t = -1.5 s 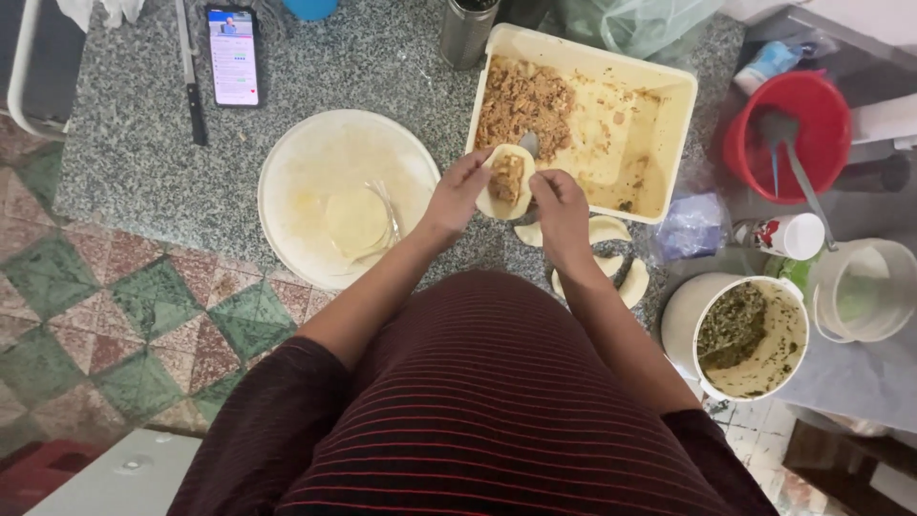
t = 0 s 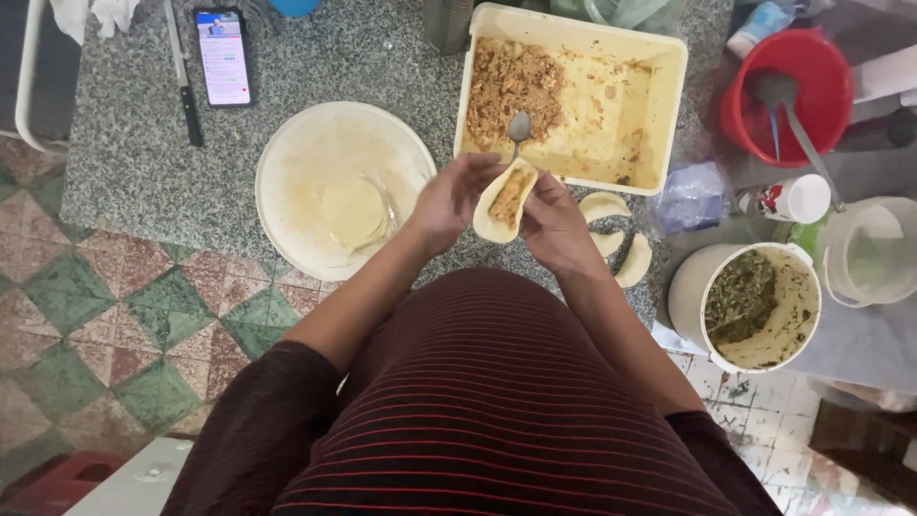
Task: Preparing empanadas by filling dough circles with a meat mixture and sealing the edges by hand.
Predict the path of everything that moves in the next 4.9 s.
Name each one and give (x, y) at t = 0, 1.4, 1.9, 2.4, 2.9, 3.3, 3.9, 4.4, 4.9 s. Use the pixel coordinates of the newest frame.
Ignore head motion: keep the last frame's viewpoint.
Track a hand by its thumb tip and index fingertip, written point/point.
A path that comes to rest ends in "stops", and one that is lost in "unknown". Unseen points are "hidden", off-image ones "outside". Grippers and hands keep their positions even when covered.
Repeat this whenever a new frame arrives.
meat-filled empanada: (506, 201) (410, 173) (408, 166) (405, 167) (408, 167) (419, 160) (421, 126) (421, 123) (409, 150)
metal spoon: (517, 136) (495, 128) (502, 136) (504, 117) (491, 152) (487, 132) (457, 150) (459, 144) (523, 121)
left hand: (459, 159)/(496, 157) (383, 152)/(414, 138) (381, 142)/(415, 132) (377, 144)/(410, 132) (379, 144)/(412, 131) (389, 138)/(424, 127) (384, 105)/(428, 92) (384, 100)/(428, 89) (369, 125)/(412, 113)
right hand: (518, 193)/(518, 172) (527, 140)/(504, 134) (532, 150)/(509, 142) (529, 127)/(521, 126) (510, 158)/(502, 157) (513, 142)/(503, 134) (493, 176)/(473, 160) (492, 170)/(477, 154) (533, 147)/(526, 132)

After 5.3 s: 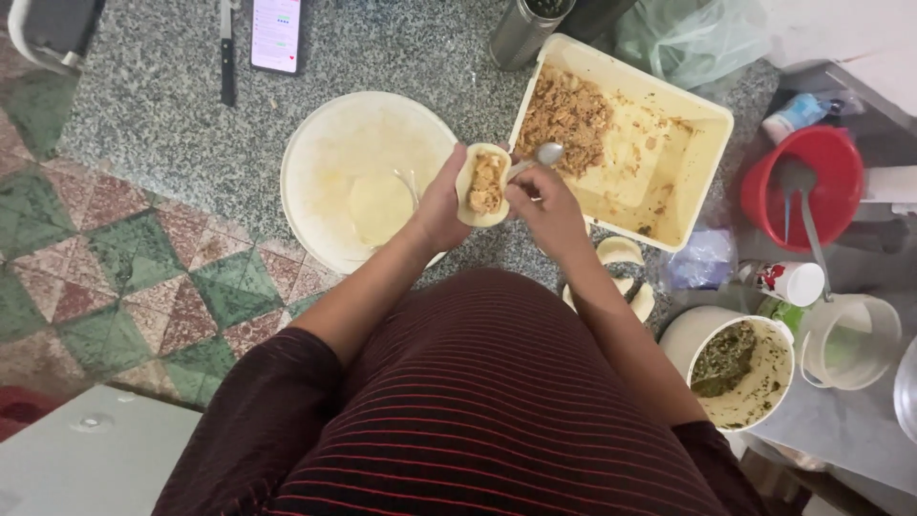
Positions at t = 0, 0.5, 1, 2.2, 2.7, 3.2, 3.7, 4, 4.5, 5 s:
meat-filled empanada: (484, 185) (512, 195) (538, 205) (510, 235) (508, 231) (503, 230) (524, 230) (523, 231) (503, 227) (501, 229)
left hand: (459, 143)/(507, 145) (498, 185)/(509, 163) (531, 217)/(536, 190) (505, 221)/(524, 214) (501, 217)/(524, 211) (515, 237)/(520, 221) (517, 228)/(518, 221) (516, 229)/(515, 222) (502, 213)/(508, 202) (508, 216)/(508, 211)
right hand: (505, 183)/(509, 187) (528, 203)/(523, 199) (526, 201)/(537, 187) (519, 235)/(529, 223) (514, 234)/(522, 223) (516, 233)/(517, 229) (517, 231)/(524, 223) (521, 227)/(522, 227) (520, 235)/(530, 209) (519, 226)/(520, 220)

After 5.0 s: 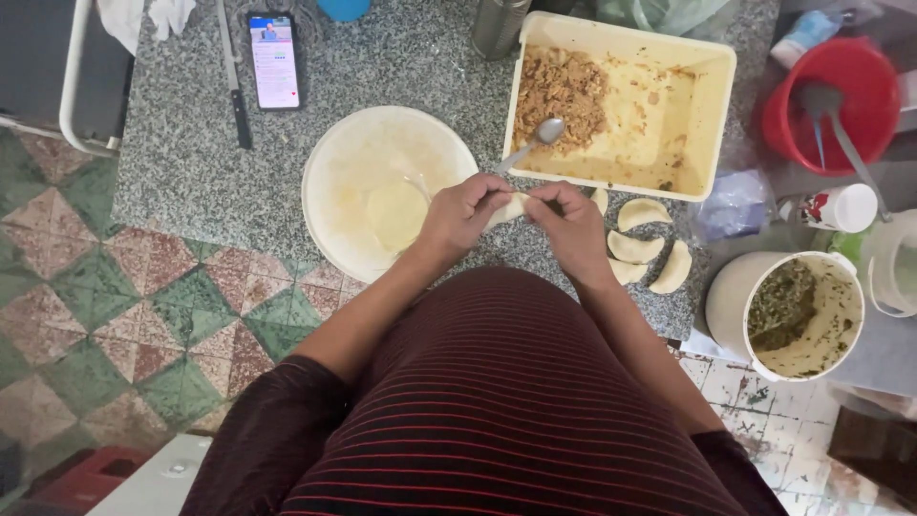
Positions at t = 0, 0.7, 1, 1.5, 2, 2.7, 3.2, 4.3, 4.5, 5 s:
meat-filled empanada: (509, 208) (511, 226) (539, 236) (584, 275) (621, 301) (634, 306) (629, 305) (614, 300) (608, 295) (612, 289)
left hand: (512, 194)/(512, 190) (509, 217)/(502, 213) (534, 227)/(530, 219) (579, 264)/(575, 257) (620, 296)/(610, 286) (617, 295)/(611, 291) (616, 297)/(611, 294) (624, 323)/(604, 300) (615, 300)/(600, 282) (616, 292)/(602, 278)
right hand: (526, 202)/(526, 196) (522, 221)/(523, 205) (548, 229)/(540, 222) (590, 271)/(582, 257) (640, 299)/(628, 286) (633, 315)/(633, 290) (635, 314)/(627, 307) (623, 297)/(617, 290) (621, 308)/(624, 279) (613, 315)/(622, 277)

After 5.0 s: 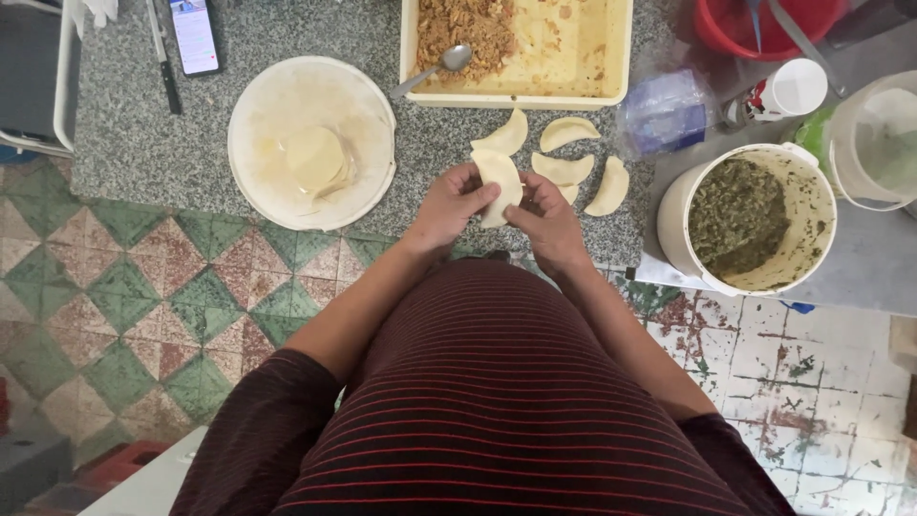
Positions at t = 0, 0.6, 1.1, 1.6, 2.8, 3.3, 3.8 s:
meat-filled empanada: (499, 186) (511, 203) (518, 199) (560, 217) (618, 217) stops
single round dough disc: hidden hidden hidden hidden (333, 146) (347, 128) (347, 122)
stack of dough discs: (315, 158) (315, 158) (315, 158) (315, 158) (315, 158) (337, 129) (339, 124)
left hand: (498, 187)/(495, 181) (518, 208)/(515, 193) (519, 218)/(516, 203) (512, 220)/(510, 195) (303, 141)/(283, 133) (364, 165)/(369, 140) (362, 151)/(366, 133)
right hand: (498, 211)/(505, 171) (526, 190)/(523, 182) (524, 190)/(526, 176) (569, 215)/(574, 201) (524, 219)/(535, 187) (465, 210)/(475, 175) (450, 193)/(453, 161)

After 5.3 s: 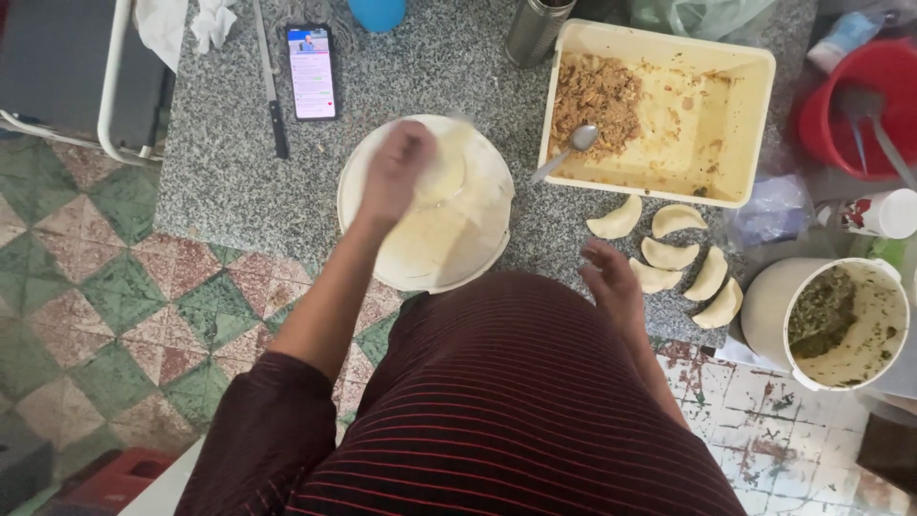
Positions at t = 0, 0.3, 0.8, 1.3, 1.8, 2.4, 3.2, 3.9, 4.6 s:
metal spoon: (570, 148) (570, 148) (570, 148) (570, 148) (570, 148) (570, 148) (570, 148) (615, 114) (616, 132)
single round dough disc: (440, 163) (546, 242) (539, 248) (563, 240) (577, 209) (634, 185) (556, 169) (479, 173) (487, 166)
clear plastic separator sheet: hidden hidden hidden hidden (595, 183) (523, 117) (470, 34) stops
left hand: (429, 142)/(432, 141) (555, 212)/(557, 207) (562, 214)/(562, 211) (592, 218)/(591, 216) (590, 213)/(594, 207) (464, 113)/(476, 111) (546, 118)/(583, 131) (462, 143)/(503, 138) (475, 131)/(508, 132)
right hand: (583, 268)/(588, 243) (587, 199)/(546, 186) (570, 212)/(549, 216) (597, 210)/(571, 218) (601, 206)/(598, 193) (661, 190)/(665, 171) (599, 158)/(596, 132) (627, 142)/(626, 110) (627, 157)/(621, 146)

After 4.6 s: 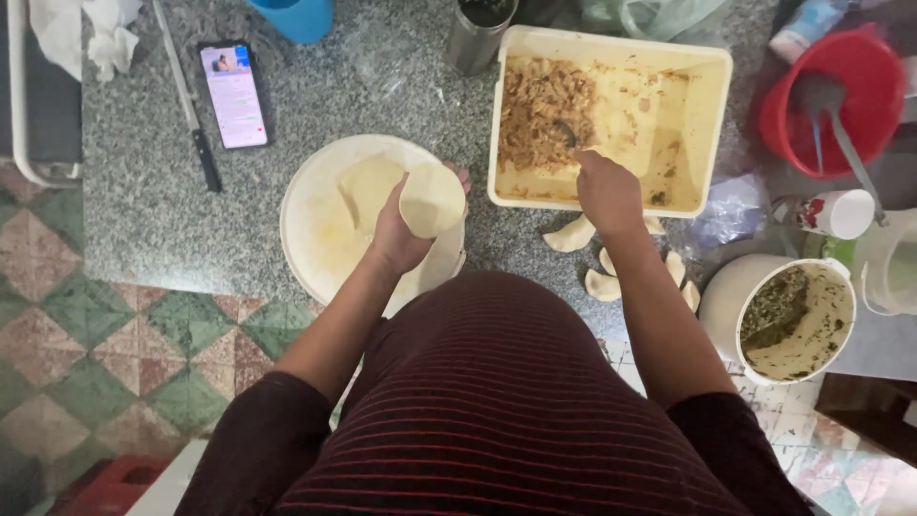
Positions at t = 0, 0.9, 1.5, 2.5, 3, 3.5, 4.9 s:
metal spoon: (572, 140) (580, 105) (585, 108) (577, 86) (541, 120) (570, 107) (515, 111)
single round dough disc: (431, 201) (461, 197) (465, 193) (472, 191) stops
left hand: (414, 165)/(452, 160) (442, 162)/(476, 160) (459, 152)/(487, 158) (466, 171)/(477, 164) (480, 195)/(470, 164) (469, 172)/(479, 163) (461, 173)/(472, 171)
right hand: (582, 172)/(576, 159) (586, 141)/(587, 129) (595, 135)/(587, 125) (594, 110)/(585, 97) (567, 163)/(543, 138) (582, 143)/(574, 124) (523, 136)/(518, 123)

